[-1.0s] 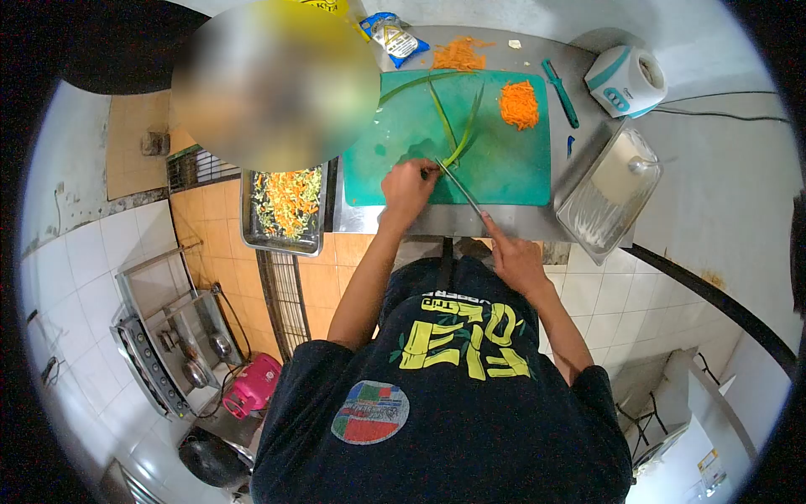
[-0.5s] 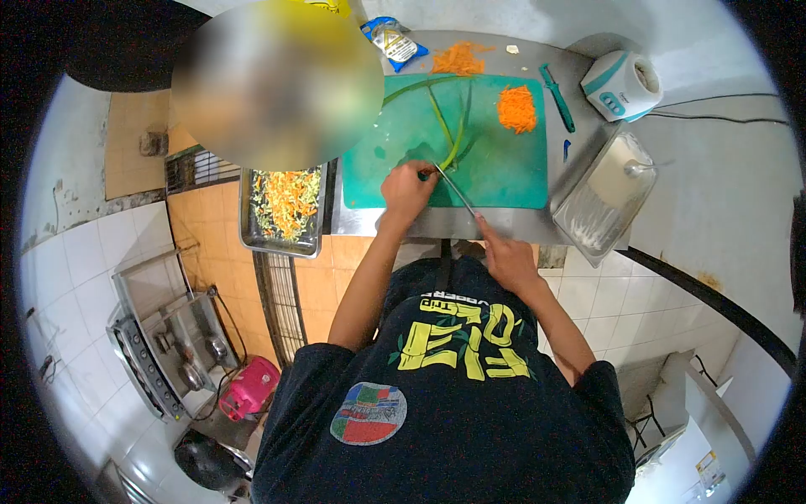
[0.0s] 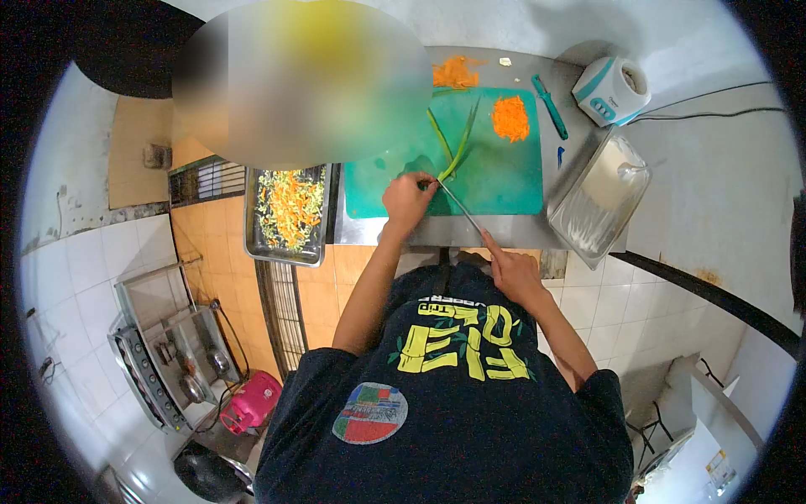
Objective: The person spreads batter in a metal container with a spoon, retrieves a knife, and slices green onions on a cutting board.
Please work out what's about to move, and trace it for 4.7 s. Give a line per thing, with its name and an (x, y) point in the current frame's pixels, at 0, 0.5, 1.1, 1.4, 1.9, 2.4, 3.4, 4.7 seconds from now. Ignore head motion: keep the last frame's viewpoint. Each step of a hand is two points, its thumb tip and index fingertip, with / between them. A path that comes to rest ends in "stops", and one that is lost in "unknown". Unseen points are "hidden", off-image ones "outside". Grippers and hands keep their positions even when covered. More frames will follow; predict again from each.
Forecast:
large kitchen knife: (469, 217) (468, 217) (489, 209) (496, 208) (505, 213) (508, 187) (503, 166) (517, 148)
pale green onion stalk piece: hidden (422, 191) (395, 169) (378, 183) stops
thin green onion leaf: (440, 134) (440, 134) (440, 134) (433, 115) (436, 136) (445, 99) (490, 184) (456, 183)
left hand: (436, 185)/(431, 181) (431, 191)/(427, 186) (413, 168)/(406, 156) (455, 146)/(449, 131) (432, 125)/(422, 118) (432, 100)/(440, 91) (493, 185)/(494, 176) (465, 175)/(466, 172)
right hand: (492, 260)/(484, 227) (495, 264)/(489, 233) (508, 258)/(509, 226) (512, 257)/(514, 226) (518, 265)/(523, 235) (513, 249)/(518, 215) (516, 212)/(503, 171) (532, 196)/(534, 171)

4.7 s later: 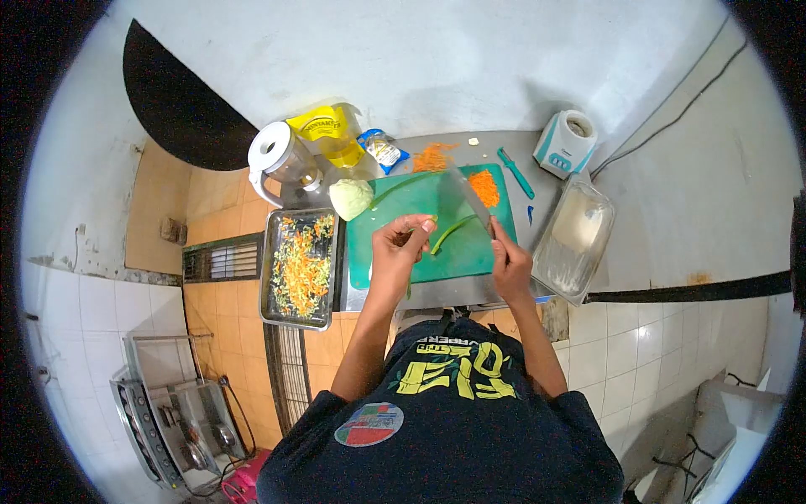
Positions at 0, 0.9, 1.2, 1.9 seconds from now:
large kitchen knife: (476, 204) (439, 158) (437, 149) (450, 154)
thin green onion leaf: (426, 232) (438, 196) (447, 161) (428, 175)
left hand: (432, 225)/(433, 224) (451, 199)/(442, 173) (459, 174)/(445, 148) (413, 186)/(406, 175)
right hand: (494, 241)/(492, 220) (458, 171)/(459, 157) (458, 163)/(458, 143) (470, 174)/(476, 163)

